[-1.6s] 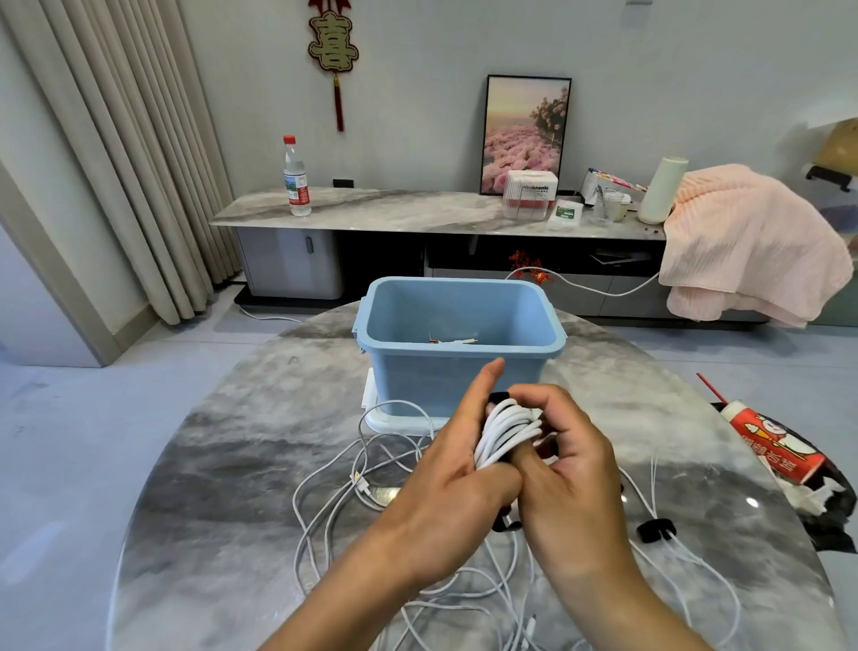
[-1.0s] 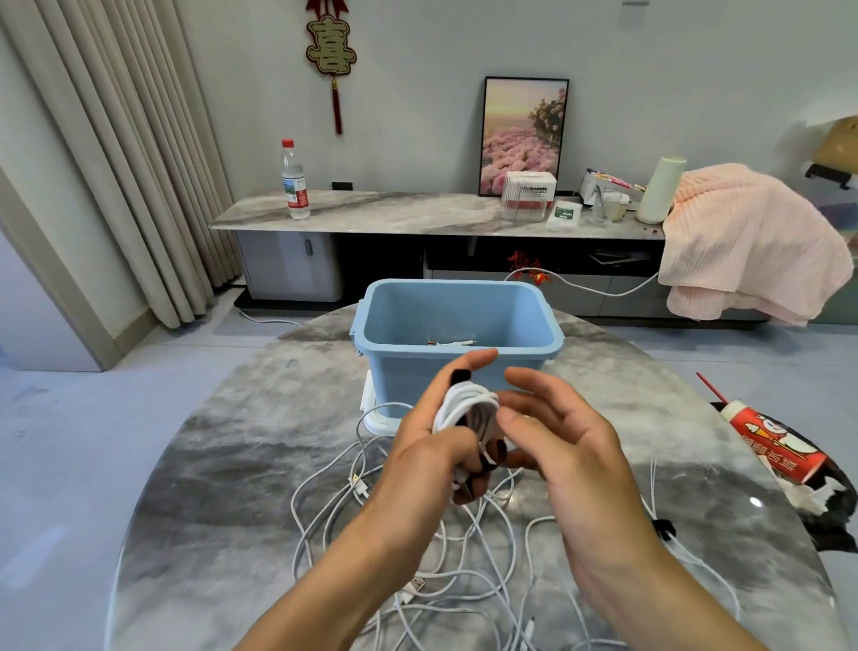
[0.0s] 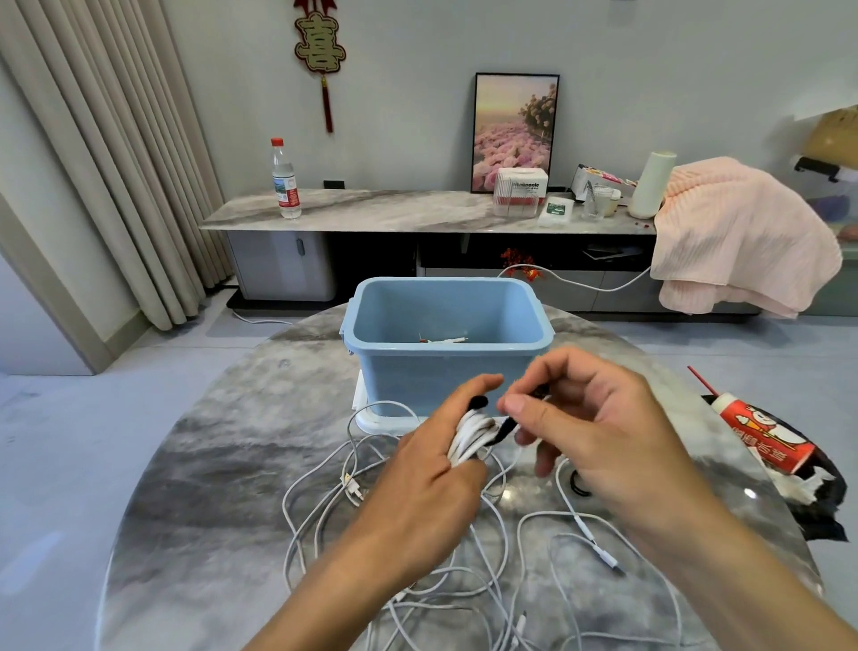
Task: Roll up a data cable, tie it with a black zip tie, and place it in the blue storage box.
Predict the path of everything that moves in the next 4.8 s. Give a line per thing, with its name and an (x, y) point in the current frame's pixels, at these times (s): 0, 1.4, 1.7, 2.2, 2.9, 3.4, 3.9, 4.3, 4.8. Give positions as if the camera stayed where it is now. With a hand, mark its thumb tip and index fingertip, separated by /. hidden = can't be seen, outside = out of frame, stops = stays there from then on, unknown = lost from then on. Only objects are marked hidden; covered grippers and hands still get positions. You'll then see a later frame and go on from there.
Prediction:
white data cable: (473, 438) (449, 429) (448, 431) (454, 445) (471, 436) (472, 431) (469, 439) (487, 449) (477, 294)
black cable tie: (507, 424) (483, 396) (484, 406) (487, 398) (498, 393) (510, 400) (506, 432) (512, 424) (508, 270)
left hand: (477, 472)/(512, 375) (487, 382)/(483, 392) (482, 381)/(475, 395) (473, 382)/(476, 399) (480, 409)/(477, 398) (512, 436)/(493, 408) (504, 454)/(479, 393) (503, 421)/(494, 393) (381, 350)/(410, 380)
right hand: (500, 405)/(512, 397) (492, 427)/(488, 377) (473, 462)/(478, 405) (469, 420)/(483, 406) (502, 387)/(514, 382) (502, 389)/(510, 400) (495, 407)/(486, 422) (509, 400)/(470, 442) (498, 267)/(486, 291)

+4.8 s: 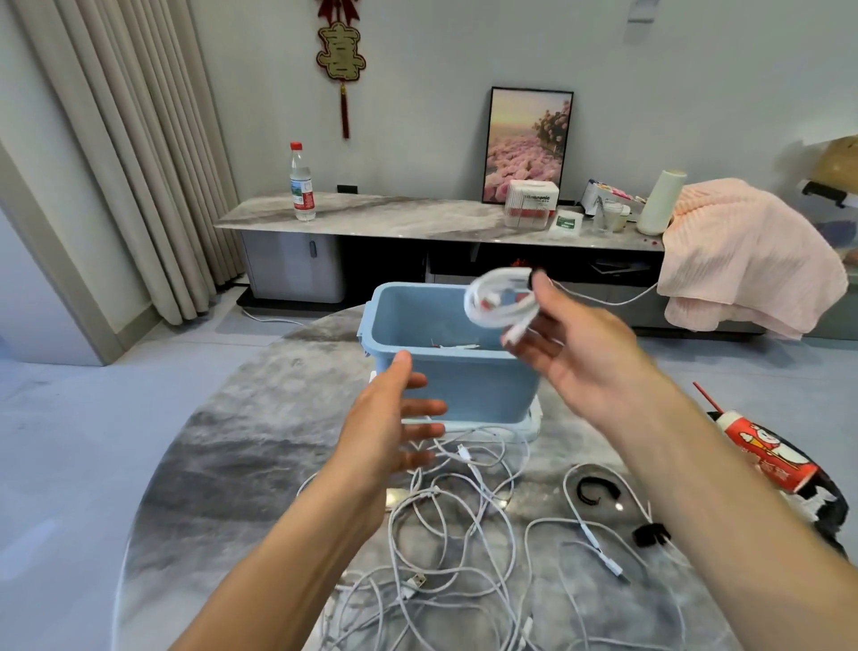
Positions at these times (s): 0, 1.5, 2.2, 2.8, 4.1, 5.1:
light grey data cable: hidden (509, 368) (589, 328) (483, 412) (498, 367) (481, 383)
left hand: (407, 351)/(432, 381) (455, 378)/(465, 395) (459, 388)/(453, 413) (510, 416)/(502, 409) (494, 399)/(480, 431) (465, 368)/(474, 420)
right hand: (523, 276)/(509, 298) (556, 394)/(533, 344) (758, 304)/(695, 285) (490, 423)/(469, 387) (553, 345)/(530, 367) (503, 384)/(492, 387)

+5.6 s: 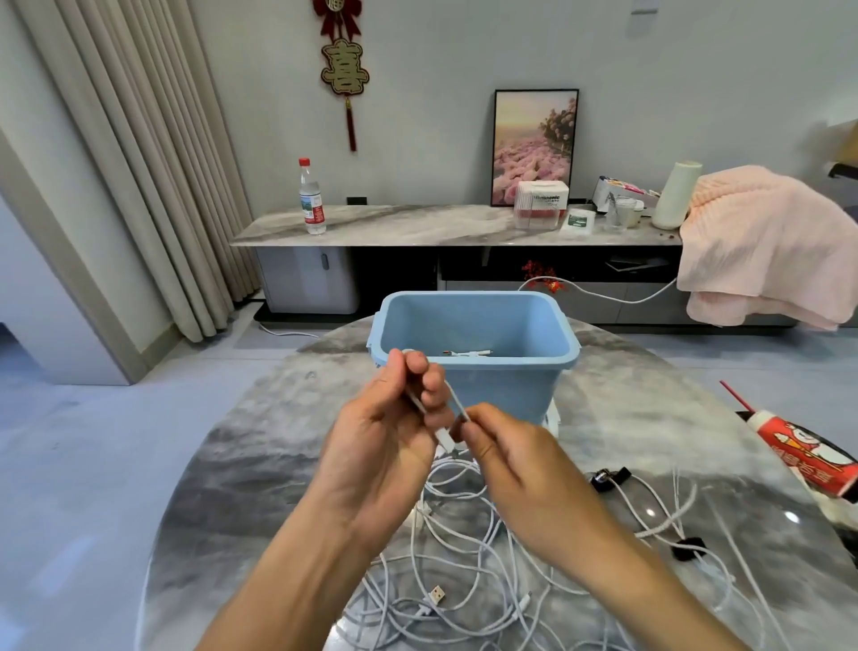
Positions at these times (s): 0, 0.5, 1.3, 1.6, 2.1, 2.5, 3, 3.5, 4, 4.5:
light grey data cable: (440, 389) (418, 366) (423, 381) (421, 373) (501, 426) (442, 379) (434, 356) (409, 376) (494, 411) (381, 375)
left hand: (408, 351)/(429, 367) (434, 366)/(458, 372) (389, 347)/(415, 331) (426, 363)/(447, 365) (481, 409)/(500, 441) (427, 368)/(455, 331) (420, 367)/(437, 363) (375, 351)/(378, 335) (478, 403)/(482, 455) (376, 345)/(408, 332)
right hand: (460, 425)/(461, 446) (429, 468)/(439, 479) (463, 430)/(453, 448) (435, 468)/(426, 471) (532, 402)/(523, 417) (463, 426)/(437, 436) (490, 453)/(499, 490) (480, 447)/(484, 460) (501, 425)/(495, 425) (437, 465)/(429, 488)

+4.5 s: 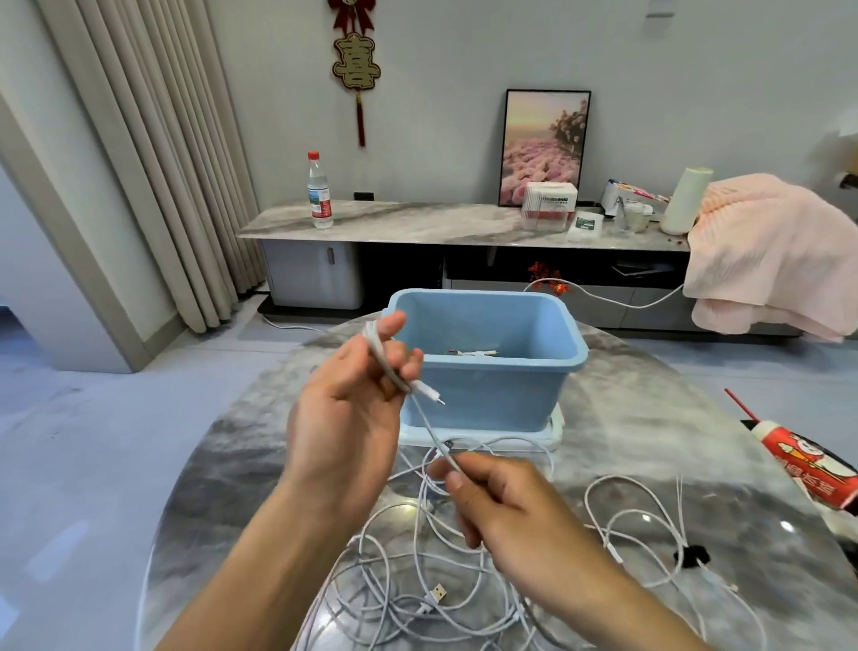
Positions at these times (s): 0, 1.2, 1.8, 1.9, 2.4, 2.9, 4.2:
light grey data cable: (394, 372) (451, 381) (506, 412) (514, 425) (406, 356) (519, 421) (512, 439)
left hand: (391, 341)/(423, 330) (426, 354)/(442, 357) (497, 405)/(494, 456) (505, 401)/(517, 466) (419, 355)/(442, 340) (499, 416)/(542, 443) (503, 412)/(522, 465)
right hand: (448, 465)/(438, 487) (472, 414)/(449, 435) (543, 403)/(544, 415) (543, 391)/(542, 402) (451, 467)/(432, 477) (552, 391)/(567, 411) (547, 403)/(561, 413)

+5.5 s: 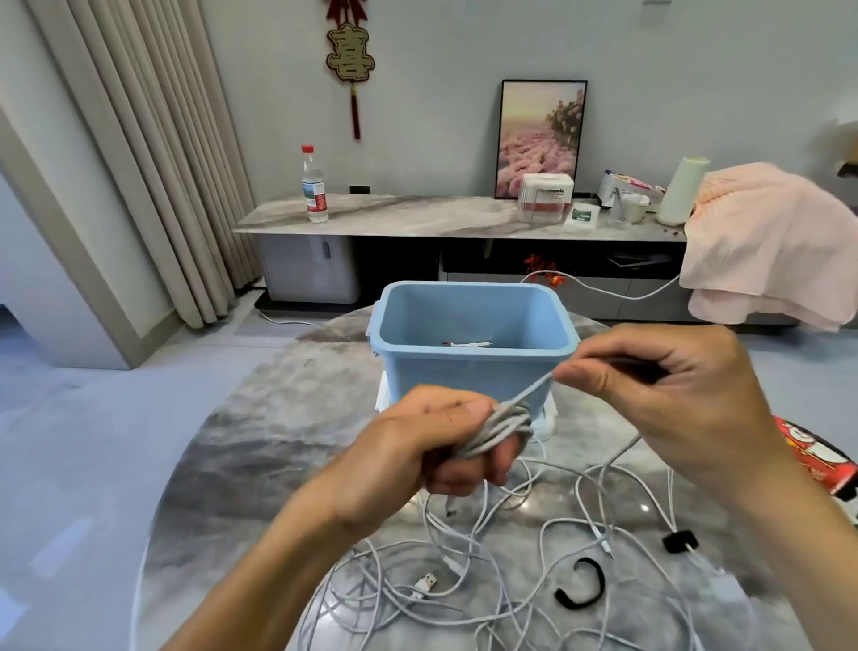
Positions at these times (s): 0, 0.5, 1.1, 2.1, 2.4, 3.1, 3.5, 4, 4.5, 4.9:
light grey data cable: (499, 425) (353, 336) (434, 370) (433, 361) (453, 359) (439, 393) (468, 441) (509, 418) (520, 418) (492, 424)
left hand: (488, 407)/(506, 461) (329, 307)/(363, 285) (457, 385)/(452, 433) (429, 354)/(465, 340) (461, 367)/(495, 353) (437, 372)/(480, 381) (465, 389)/(478, 446) (501, 396)/(521, 389) (509, 413)/(532, 366) (477, 384)/(499, 375)
right hand: (560, 366)/(563, 370) (468, 431)/(469, 462) (517, 421)/(533, 432) (431, 450)/(413, 465) (450, 419)/(431, 462) (450, 417)/(478, 377) (451, 456)/(453, 394) (503, 393)/(510, 368) (535, 369)/(547, 367) (497, 399)/(507, 382)

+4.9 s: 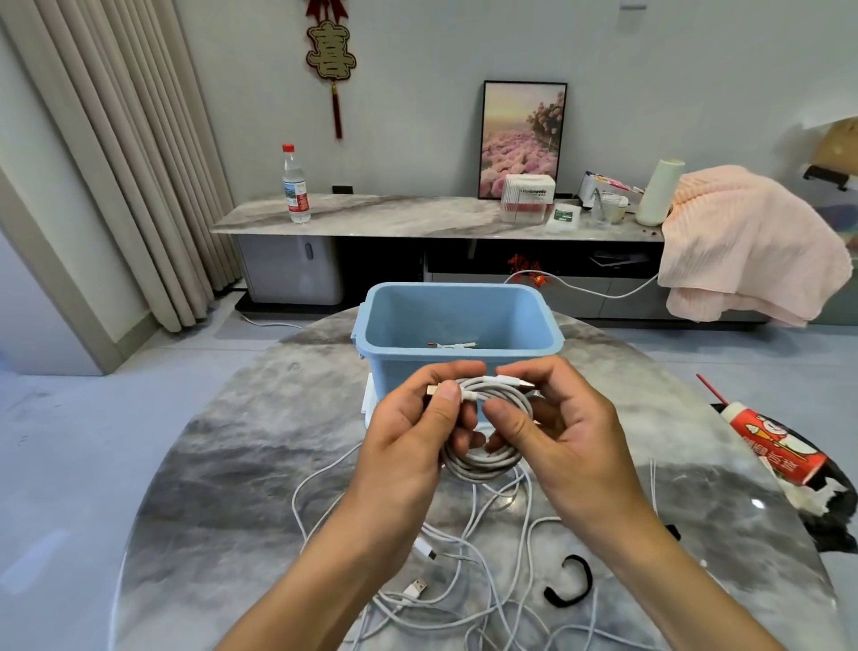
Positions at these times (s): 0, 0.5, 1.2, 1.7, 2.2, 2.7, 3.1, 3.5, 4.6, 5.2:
light grey data cable: (483, 427) (476, 454) (473, 443) (471, 436) (489, 435) (497, 433) (491, 443) (486, 445) (477, 432) (504, 440)
black cable tie: (571, 584) (571, 584) (550, 595) (552, 427) (526, 413) (496, 397) (489, 398) (521, 448) (513, 431) (532, 425)
left hand: (466, 387)/(489, 378) (465, 405)/(473, 412) (449, 396)/(463, 402) (452, 398)/(470, 392) (478, 412)/(497, 407) (487, 408)/(495, 378) (479, 417)/(497, 411) (473, 420)/(489, 406) (469, 412)/(488, 391) (504, 434)/(509, 424)
right hand: (486, 402)/(496, 384) (472, 426)/(494, 434) (562, 587)/(562, 576) (539, 425)/(519, 420) (495, 450)/(502, 471) (514, 405)/(528, 445) (504, 412)/(525, 446) (501, 443)/(500, 400) (506, 448)/(509, 422) (528, 437)/(542, 429)

